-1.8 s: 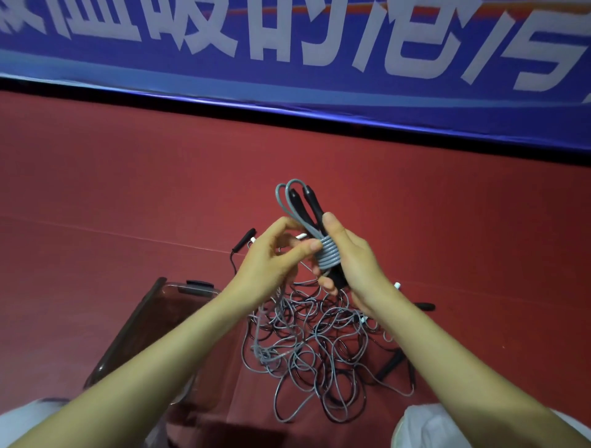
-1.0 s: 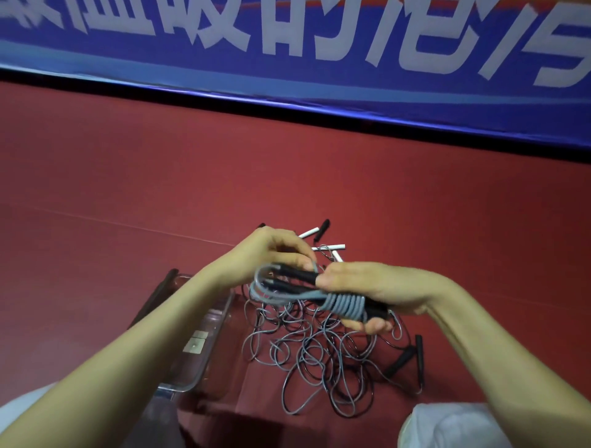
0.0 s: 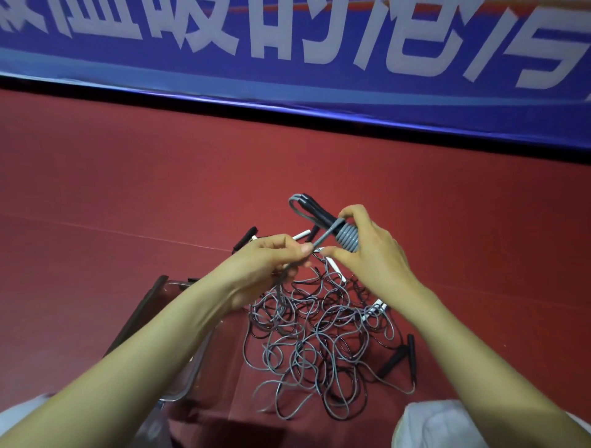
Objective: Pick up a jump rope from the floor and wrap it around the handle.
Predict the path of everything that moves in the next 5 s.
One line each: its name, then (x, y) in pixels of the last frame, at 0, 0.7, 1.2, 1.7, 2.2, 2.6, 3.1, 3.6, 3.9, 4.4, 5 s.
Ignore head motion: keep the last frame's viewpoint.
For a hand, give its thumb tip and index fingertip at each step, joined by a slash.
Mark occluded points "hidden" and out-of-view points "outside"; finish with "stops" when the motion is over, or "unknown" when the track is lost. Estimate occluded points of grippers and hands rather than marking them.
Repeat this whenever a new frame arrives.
gray jump rope with black handles: (344, 234) (341, 239) (327, 290) (324, 254) (341, 229) (337, 236) (328, 248) (338, 240) (326, 274) (323, 262) (335, 227)
left hand: (313, 251)/(302, 259) (306, 224)/(294, 262) (290, 273)/(292, 265) (309, 257)/(305, 251) (311, 242)/(316, 251) (318, 236)/(323, 227) (315, 238)/(322, 238) (303, 238)/(311, 248) (295, 268)/(293, 263) (314, 252)/(312, 257) (314, 250)/(316, 254)
right hand: (316, 249)/(338, 219) (338, 210)/(320, 223) (306, 268)/(295, 293) (309, 257)/(318, 233) (325, 234)/(336, 204) (321, 236)/(327, 222) (320, 220)/(316, 244) (337, 203)/(311, 228) (314, 243)/(291, 276) (300, 265)/(296, 239) (326, 231)/(328, 201)

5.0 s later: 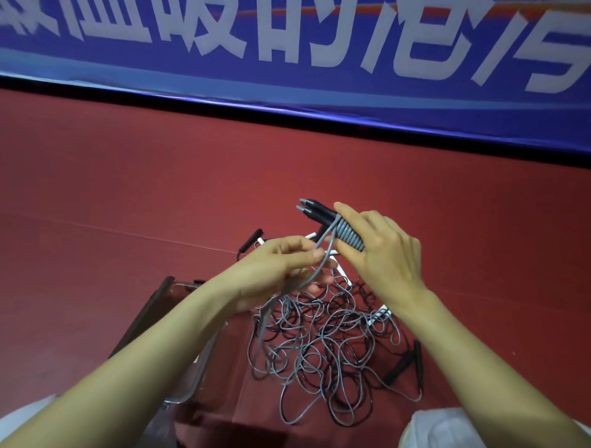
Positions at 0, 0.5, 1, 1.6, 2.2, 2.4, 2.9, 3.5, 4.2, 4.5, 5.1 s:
gray jump rope with black handles: (345, 232) (350, 231) (341, 251) (344, 258) (319, 287) (335, 254) (335, 244) (338, 244) (342, 264) (352, 251) (324, 273)
left hand: (324, 254)/(326, 259) (312, 240)/(311, 251) (315, 236)/(324, 242) (308, 246)/(317, 265) (313, 271)/(300, 267) (322, 238)/(309, 255) (319, 245)/(315, 245) (320, 251)/(323, 229) (323, 249)/(335, 240) (297, 241)/(305, 257) (314, 261)/(303, 262)
right hand: (336, 236)/(338, 205) (325, 238)/(335, 210) (333, 227)/(326, 229) (331, 225)/(345, 185) (296, 294)/(305, 238) (315, 256)/(329, 200) (316, 248)/(334, 197) (313, 255)/(331, 206) (325, 231)/(322, 239) (340, 218)/(338, 195) (300, 273)/(319, 238)

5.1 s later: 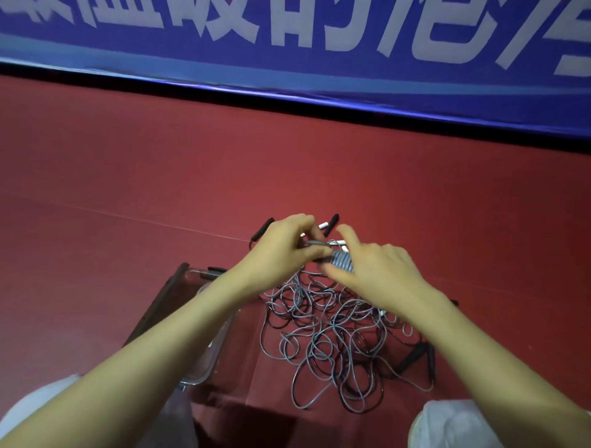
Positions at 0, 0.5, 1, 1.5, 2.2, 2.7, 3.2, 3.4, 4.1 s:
gray jump rope with black handles: (342, 261) (363, 227) (363, 225) (360, 226) (363, 265) (383, 250) (348, 260) (363, 232) (362, 229)
left hand: (332, 249)/(321, 249) (336, 242)/(331, 248) (333, 248)/(333, 247) (326, 241)/(325, 234) (339, 255)/(345, 240) (322, 243)/(321, 255) (341, 244)/(340, 251) (333, 237)/(330, 240) (323, 234)/(327, 239)
right hand: (317, 261)/(336, 226) (341, 230)/(375, 187) (343, 229)/(373, 189) (341, 227)/(371, 198) (346, 230)/(340, 239) (371, 209)/(353, 224) (321, 260)/(358, 235) (339, 232)/(376, 211) (337, 230)/(378, 204)

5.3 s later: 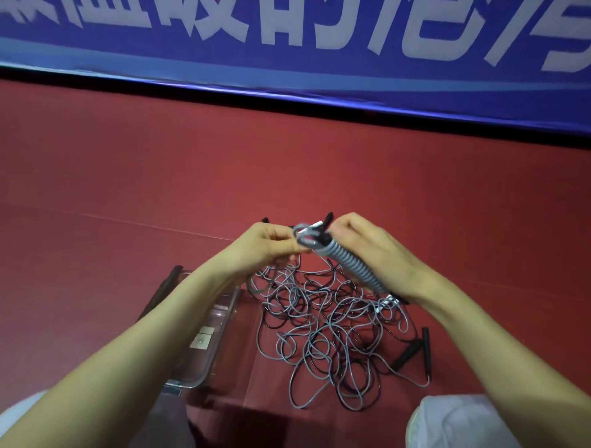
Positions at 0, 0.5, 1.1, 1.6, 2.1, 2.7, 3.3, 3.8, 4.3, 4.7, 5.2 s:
gray jump rope with black handles: (353, 264) (350, 242) (350, 255) (347, 226) (333, 235) (329, 244) (319, 234) (322, 238) (316, 247) (318, 255) (323, 239)
left hand: (312, 251)/(315, 254) (323, 242)/(332, 233) (329, 250)/(327, 243) (321, 226)/(322, 224) (328, 225)/(329, 223) (326, 221)/(329, 209) (316, 210)/(304, 188) (322, 210)/(305, 208) (319, 226)/(308, 209) (326, 239)/(318, 217) (334, 248)/(334, 219)
right hand: (327, 225)/(329, 239) (325, 240)/(361, 227) (333, 224)/(348, 236) (325, 218)/(345, 234) (311, 239)/(346, 218) (336, 221)/(336, 230) (320, 250)/(338, 235) (323, 251)/(340, 236) (333, 220)/(328, 218) (347, 218)/(363, 202) (344, 224)/(350, 224)

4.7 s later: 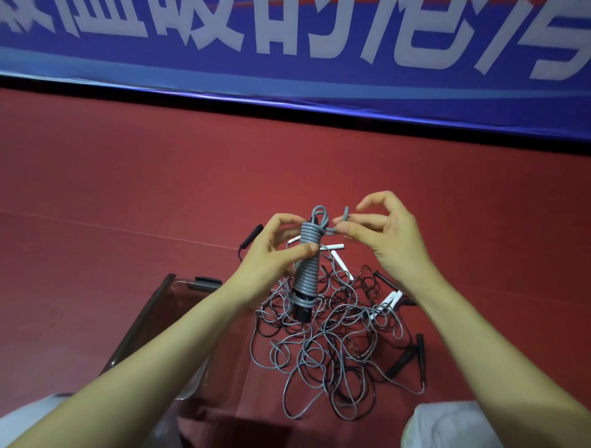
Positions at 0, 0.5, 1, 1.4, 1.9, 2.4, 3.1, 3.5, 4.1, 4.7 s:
gray jump rope with black handles: (307, 264) (313, 247) (321, 253) (315, 250) (314, 240) (312, 236) (330, 242) (328, 258) (326, 279) (335, 289)
left hand: (316, 247)/(307, 225) (323, 257)/(323, 228) (333, 254)/(329, 222) (331, 253)/(324, 224) (331, 244)/(325, 220) (321, 247)/(321, 220) (321, 249)/(331, 234) (328, 268)/(336, 246) (339, 285)/(335, 249) (349, 269)/(353, 255)
right hand: (336, 227)/(351, 211) (333, 233)/(339, 233) (338, 221)/(346, 224) (336, 222)/(345, 220) (339, 218)/(339, 217) (338, 222)/(339, 219) (336, 224)/(339, 234) (359, 207)/(359, 211) (357, 205)/(358, 209) (353, 210)/(354, 218)

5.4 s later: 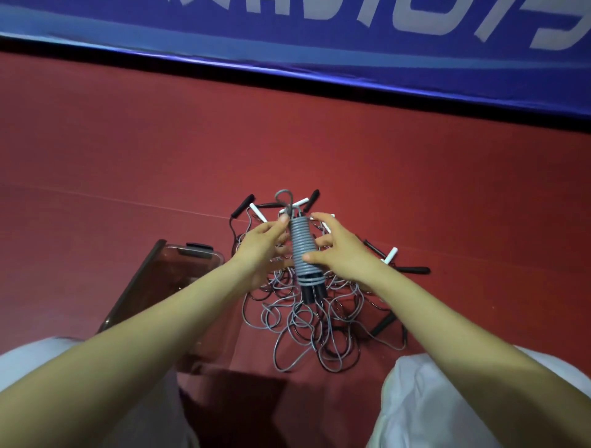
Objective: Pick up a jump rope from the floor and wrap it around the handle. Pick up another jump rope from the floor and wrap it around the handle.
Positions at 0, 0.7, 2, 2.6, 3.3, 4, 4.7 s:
gray jump rope with black handles: (305, 251) (290, 272) (242, 354) stops
gray jump rope with white handles: hidden hidden (310, 291) (310, 291) (310, 291) (310, 266) (325, 220)
left hand: (294, 220)/(297, 229) (286, 296)/(285, 265) (238, 375)/(234, 354) (289, 297)/(287, 281) (290, 313)/(292, 303) (294, 289)/(297, 269) (315, 242)/(311, 216)
right hand: (301, 256)/(307, 214) (297, 310)/(296, 247) (250, 370)/(252, 344) (327, 292)/(327, 273) (317, 309)/(311, 291) (322, 271)/(314, 267) (349, 183)/(341, 175)

